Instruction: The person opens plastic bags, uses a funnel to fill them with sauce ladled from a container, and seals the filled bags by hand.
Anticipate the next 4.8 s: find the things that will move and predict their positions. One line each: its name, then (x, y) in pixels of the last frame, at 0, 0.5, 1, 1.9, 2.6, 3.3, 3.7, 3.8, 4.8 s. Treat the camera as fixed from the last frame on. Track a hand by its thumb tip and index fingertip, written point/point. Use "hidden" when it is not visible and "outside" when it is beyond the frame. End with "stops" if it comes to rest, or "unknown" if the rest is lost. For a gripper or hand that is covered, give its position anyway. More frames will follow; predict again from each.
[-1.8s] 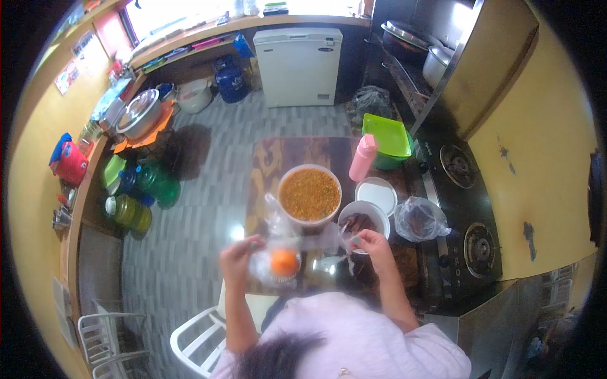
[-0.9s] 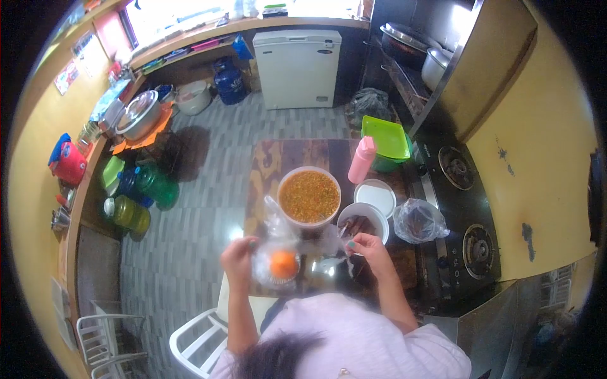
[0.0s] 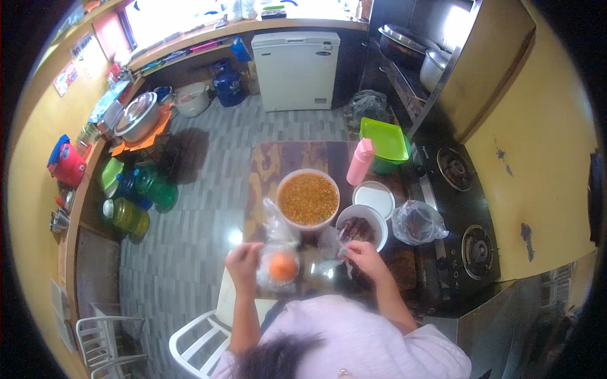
small clear plastic bag: (302, 251) (311, 260) (309, 265) (314, 261) (314, 263) (314, 264) (315, 263) (315, 263) (309, 264)
left hand: (257, 247)/(259, 248) (302, 264)/(309, 256) (298, 259)/(301, 256) (295, 261)/(303, 253) (298, 263)/(304, 254) (299, 260)/(300, 258) (303, 261)/(304, 254) stops
right hand: (342, 253)/(341, 253) (318, 265)/(316, 257) (321, 261)/(317, 261) (322, 260)/(321, 264) (322, 263)/(319, 266) (322, 263)/(322, 266) (324, 262)/(324, 266) (324, 263)/(323, 267) (319, 266)/(317, 267)

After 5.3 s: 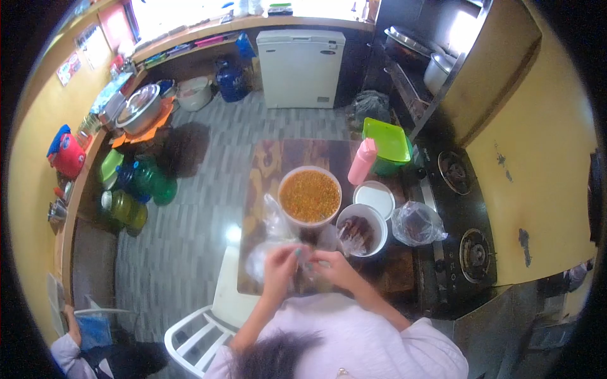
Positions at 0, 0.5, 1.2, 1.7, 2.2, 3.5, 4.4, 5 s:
small clear plastic bag: (305, 263) (229, 258) (251, 262) (258, 259) (271, 267) (305, 257) (317, 256) (318, 248)
orange plastic funnel: hidden (277, 263) (275, 252) (294, 233) (292, 231) (323, 224) (336, 221) (331, 218)
left hand: (298, 254)/(301, 249) (225, 250)/(227, 246) (244, 258)/(246, 254) (255, 260)/(257, 253) (270, 259)/(272, 253) (304, 247)/(302, 232) (315, 248)/(315, 239) (315, 242)/(316, 233)
right hand: (311, 268)/(308, 261) (286, 273)/(280, 250) (283, 268)/(278, 231) (309, 255)/(297, 222) (308, 246)/(282, 240) (325, 239)/(363, 185) (341, 231)/(368, 184) (338, 226)/(360, 183)

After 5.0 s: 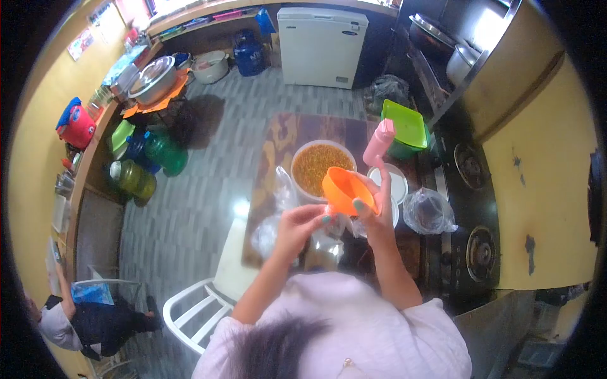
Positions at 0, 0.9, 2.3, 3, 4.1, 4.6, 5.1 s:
small clear plastic bag: (329, 224) (326, 227) (287, 210) (248, 206) (256, 205) stops
orange plastic funnel: (346, 192) (350, 186) (248, 168) (224, 175) (235, 174) (238, 178) (235, 180)
metal ladle: hidden hidden hidden (338, 187) (342, 160) (351, 168) (359, 175)
left hand: (327, 217)/(328, 207) (324, 219)/(328, 215) (268, 189)/(269, 183) (243, 196)/(242, 189) (253, 198)/(252, 190) (254, 202)/(254, 194) (253, 203)/(252, 195)
right hand: (354, 200)/(378, 159) (364, 188)/(375, 153) (310, 230)/(308, 231) (336, 187)/(342, 186) (364, 162)/(361, 159) (354, 167)/(353, 164) (385, 157)/(380, 158)

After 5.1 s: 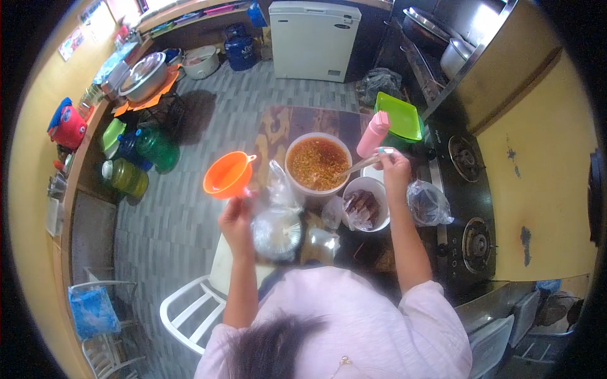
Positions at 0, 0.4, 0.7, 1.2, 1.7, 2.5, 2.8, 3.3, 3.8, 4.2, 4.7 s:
small clear plastic bag: (250, 204) (253, 203) (254, 205) (252, 204) (252, 208) (273, 216) (274, 216) (299, 201) (299, 202) (291, 201) (284, 200)
orange plastic funnel: (229, 175) (231, 174) (233, 175) (231, 176) (237, 179) (277, 184) (276, 183) (307, 169) (304, 168) (294, 164) (285, 164)
metal ladle: (355, 168) (352, 152) (343, 152) (350, 166) (357, 161) (356, 157) (359, 154) (366, 145) (361, 161) (369, 149) (367, 157)
left hand: (247, 198)/(246, 190) (249, 197)/(248, 189) (249, 199)/(248, 190) (248, 199)/(248, 190) (251, 201)/(249, 193) (278, 206)/(276, 199) (280, 205)/(276, 200) (300, 193)/(296, 187) (305, 188)/(302, 181) (299, 185)/(295, 180) (292, 186)/(287, 181)
right hand: (381, 149)/(376, 150) (404, 143)/(399, 139) (376, 154)/(373, 150) (355, 165)/(353, 162) (394, 149)/(388, 147) (397, 154)/(391, 149) (410, 153)/(405, 148) (447, 149)/(439, 144) (444, 188)/(436, 177) (421, 165)/(416, 157) (407, 162)/(403, 156)

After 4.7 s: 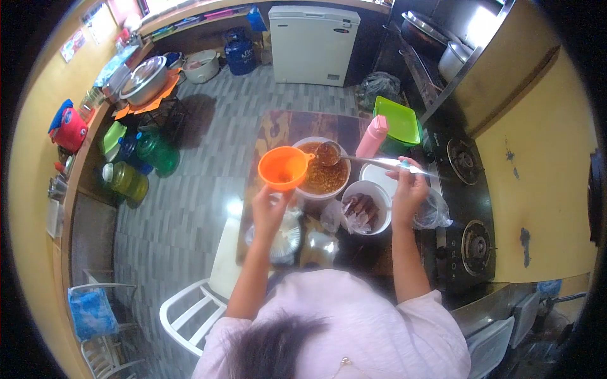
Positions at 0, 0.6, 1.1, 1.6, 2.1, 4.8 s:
orange plastic funnel: (284, 168) (300, 170) (292, 168) (287, 169) (290, 169) hidden
metal ladle: (365, 160) (356, 153) (366, 144) (339, 175) (342, 167) hidden
right hand: (404, 165)/(401, 159) (440, 165)/(433, 158) (437, 166)/(431, 159) (354, 186)/(351, 180) (342, 175)/(345, 164) (325, 199)/(347, 167)

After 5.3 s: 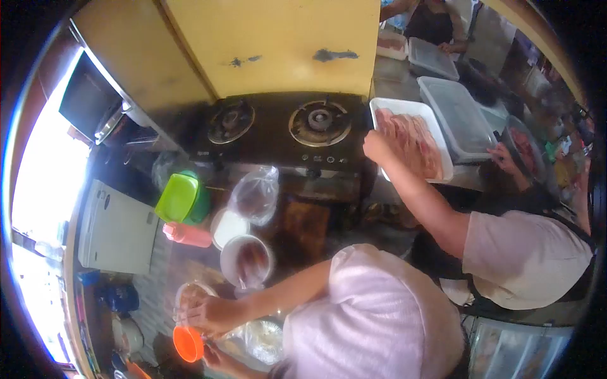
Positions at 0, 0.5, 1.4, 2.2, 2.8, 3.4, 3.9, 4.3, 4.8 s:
small clear plastic bag: hidden (222, 347) (211, 358) (213, 354) (206, 364) outside (211, 372) (211, 356) (207, 344)
orange plastic funnel: hidden (182, 340) (177, 358) (173, 362) (181, 311) (260, 338) stops
right hand: (207, 338)/(185, 327) (199, 333)/(186, 328) (426, 109)/(439, 116) (190, 338)/(177, 343) (194, 279)/(200, 285) (257, 332)/(258, 329) (325, 159)/(323, 156) (281, 197)/(275, 172) (213, 340)/(213, 344)

